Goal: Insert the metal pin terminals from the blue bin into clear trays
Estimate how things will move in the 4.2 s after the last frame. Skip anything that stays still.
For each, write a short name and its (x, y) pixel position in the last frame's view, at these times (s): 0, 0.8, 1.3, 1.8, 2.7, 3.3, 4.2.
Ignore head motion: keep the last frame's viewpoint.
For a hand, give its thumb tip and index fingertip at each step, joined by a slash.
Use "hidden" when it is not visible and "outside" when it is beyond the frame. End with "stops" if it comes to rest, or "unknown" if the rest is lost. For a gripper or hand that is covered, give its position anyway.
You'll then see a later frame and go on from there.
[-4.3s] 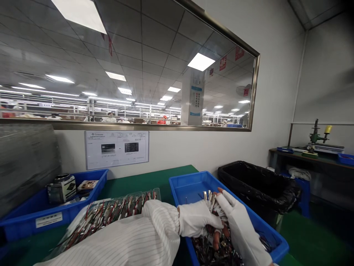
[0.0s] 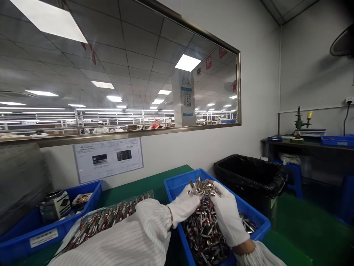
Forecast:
bunch of metal pin terminals: (201, 190) (117, 218) (17, 227) (5, 235) (78, 231) (57, 246) (26, 222)
left hand: (207, 192)/(209, 194) (131, 227)/(130, 233) (36, 238)/(38, 234) (29, 247)/(34, 241) (94, 239)/(80, 258) (69, 262)/outside (47, 231)/(54, 229)
right hand: (208, 191)/(208, 182) (193, 204)/(194, 201) outside outside/(144, 260) (103, 230)/(100, 215) (113, 220)/(113, 214) unknown

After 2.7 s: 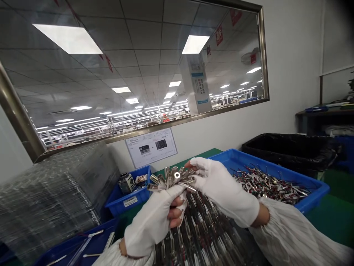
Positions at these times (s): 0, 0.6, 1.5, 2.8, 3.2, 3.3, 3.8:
bunch of metal pin terminals: (174, 180) (170, 184) (146, 172) (177, 202) (179, 191) (179, 181) (175, 179)
left hand: (184, 184)/(180, 195) (181, 192)/(170, 203) (159, 177)/(163, 176) unknown
right hand: (190, 178)/(183, 170) (198, 169)/(196, 166) unknown

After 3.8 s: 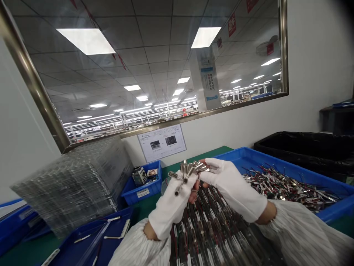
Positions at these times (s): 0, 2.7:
bunch of metal pin terminals: (188, 173) (194, 198)
right hand: (201, 174)/(196, 164) (214, 192)/(208, 185)

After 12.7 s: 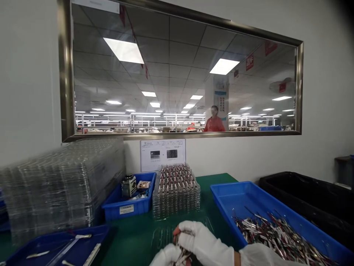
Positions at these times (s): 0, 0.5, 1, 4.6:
bunch of metal pin terminals: (183, 255) (181, 250) (179, 245) (182, 246)

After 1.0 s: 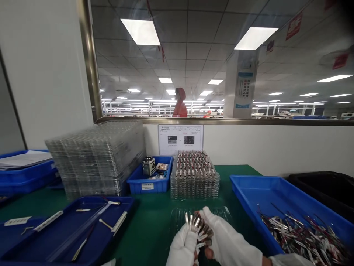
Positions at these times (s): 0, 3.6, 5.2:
left hand: (197, 223)/(199, 228) (206, 238)/(211, 262) unknown
right hand: (206, 209)/(196, 216) (200, 240)/(193, 227) (209, 209)/(208, 208)

